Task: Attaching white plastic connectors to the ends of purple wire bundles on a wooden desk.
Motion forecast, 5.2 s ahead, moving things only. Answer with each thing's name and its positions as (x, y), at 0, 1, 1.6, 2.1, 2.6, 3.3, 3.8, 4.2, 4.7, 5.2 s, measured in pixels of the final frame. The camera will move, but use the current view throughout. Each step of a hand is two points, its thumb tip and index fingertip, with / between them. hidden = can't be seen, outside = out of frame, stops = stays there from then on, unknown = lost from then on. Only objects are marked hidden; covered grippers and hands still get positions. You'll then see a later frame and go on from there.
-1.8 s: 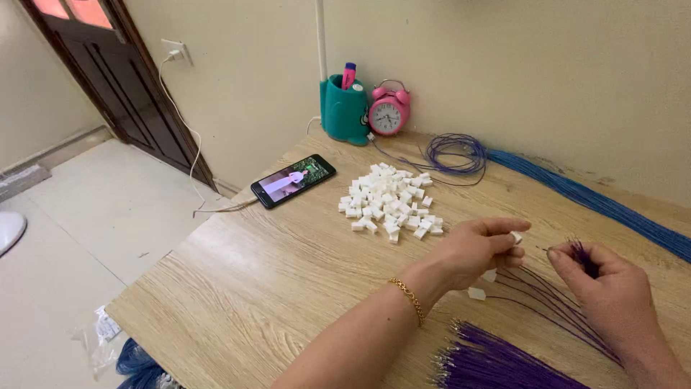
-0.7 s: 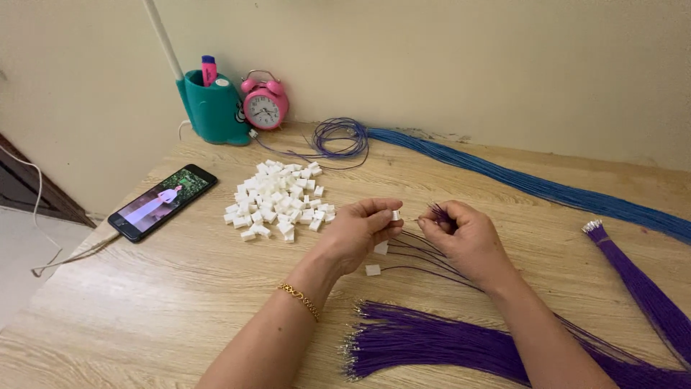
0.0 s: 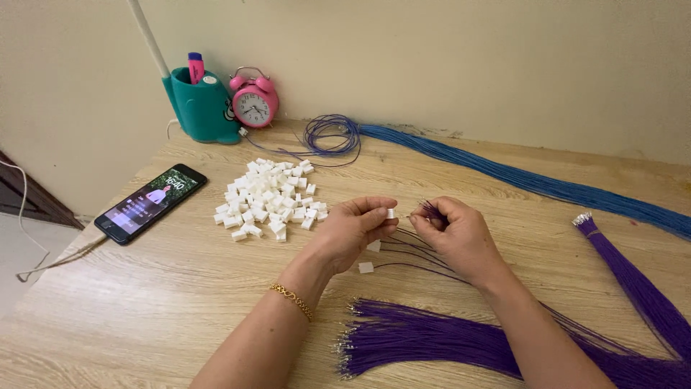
left hand: (387, 211)/(393, 204) (387, 217)/(393, 205) (389, 219)/(394, 204) (392, 218)/(394, 204) (392, 220)/(395, 207) (329, 218)/(329, 214) (381, 210)/(379, 195) (399, 214)/(402, 209) (395, 213)/(399, 214) (394, 208)/(397, 211)
right hand: (412, 221)/(416, 215) (411, 223)/(416, 220) (407, 224)/(413, 222) (406, 224)/(410, 223) (418, 211)/(412, 214) (423, 207)/(422, 209) (411, 213)/(410, 214) (407, 219)/(405, 218) (410, 213)/(411, 216) (416, 212)/(416, 213)

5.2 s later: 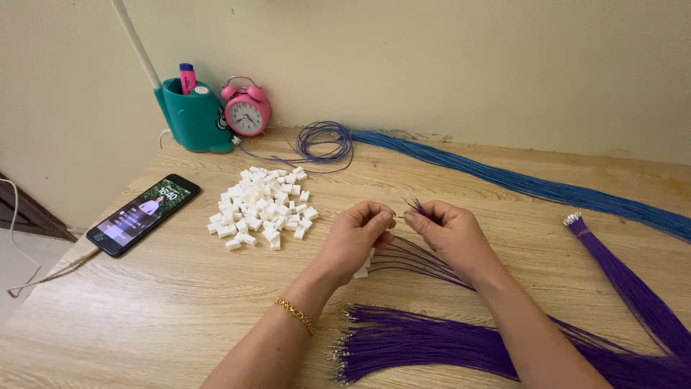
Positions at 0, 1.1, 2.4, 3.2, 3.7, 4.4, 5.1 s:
white plastic connector: hidden (387, 212) (396, 216) (384, 224) (376, 229) (377, 227) hidden
left hand: (387, 214)/(391, 216) (383, 209)/(384, 207) (392, 208)/(386, 216) (396, 220)/(396, 213) (380, 221)/(379, 217) (327, 216)/(324, 210) (382, 211)/(383, 204)

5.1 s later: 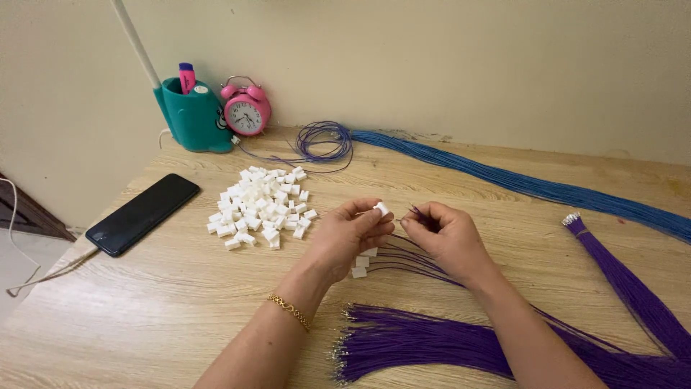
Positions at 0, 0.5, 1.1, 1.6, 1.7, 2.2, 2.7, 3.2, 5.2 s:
left hand: (380, 212)/(381, 204) (383, 207)/(382, 209) (386, 209)/(385, 209) (390, 210)/(389, 209) (392, 209)/(390, 209) (394, 211)/(390, 205) (391, 210)/(392, 205) (389, 214)/(390, 204) unknown

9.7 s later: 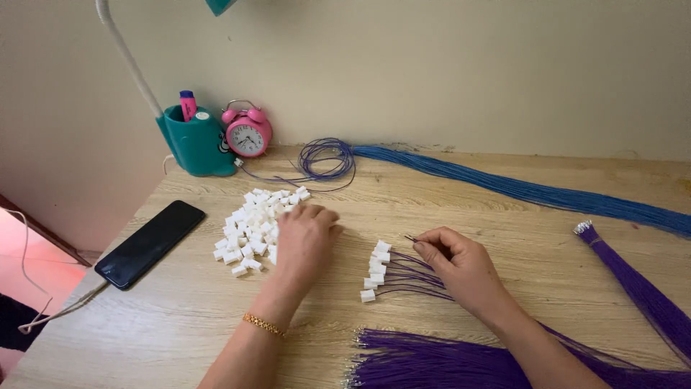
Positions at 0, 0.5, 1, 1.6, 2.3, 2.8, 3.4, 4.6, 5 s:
small bunch of purple wires: (424, 243) (426, 250) (440, 245) (440, 245) (436, 250) (435, 250) (436, 236) (436, 252) (438, 253)
left hand: (342, 231)/(339, 223) (393, 247)/(399, 243) (398, 250)/(394, 228) (397, 260)/(398, 239) (400, 260)/(404, 240) (402, 255)/(404, 241) (328, 250)/(334, 233) (398, 258)/(399, 236) (398, 261)/(400, 239)
right hand: (420, 244)/(416, 243) (417, 248)/(413, 245) (420, 249)/(421, 245) (419, 254)/(423, 252) (413, 258)/(418, 256) (415, 257)/(416, 255) (430, 232)/(419, 230) (422, 251)/(421, 250) (423, 254)/(425, 253)

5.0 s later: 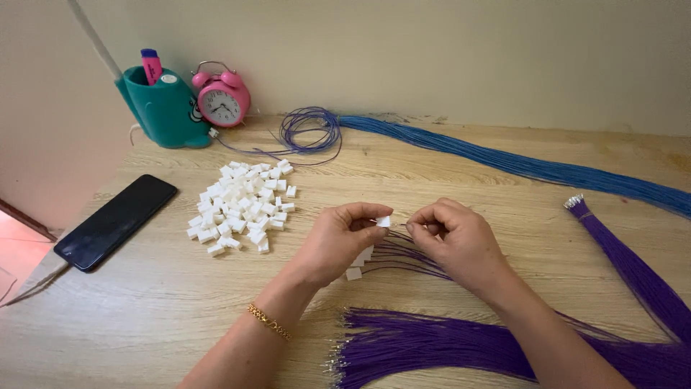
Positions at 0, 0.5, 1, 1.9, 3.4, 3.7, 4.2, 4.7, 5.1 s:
small bunch of purple wires: (428, 227) (426, 228) (422, 230) (416, 232) (394, 246) stops
small bunch of purple wires: hidden hidden hidden hidden (388, 274) (404, 221) stops
white connector with purple wires: (353, 273) (353, 273) (353, 273) (353, 273) (353, 273) (353, 273) (349, 274) (344, 275) (344, 285)
left hand: (385, 235)/(387, 213) (384, 226)/(390, 212) (385, 225)/(391, 210) (389, 226)/(394, 213) (317, 190)/(315, 190) (362, 202)/(379, 201) (388, 272)/(390, 278) (366, 314)/(388, 283) (371, 323)/(384, 294)
right hand: (411, 228)/(413, 227) (407, 229)/(410, 229) (406, 232)/(409, 234) (403, 229)/(404, 232) (399, 286)/(408, 287) (412, 231)/(419, 247) stops

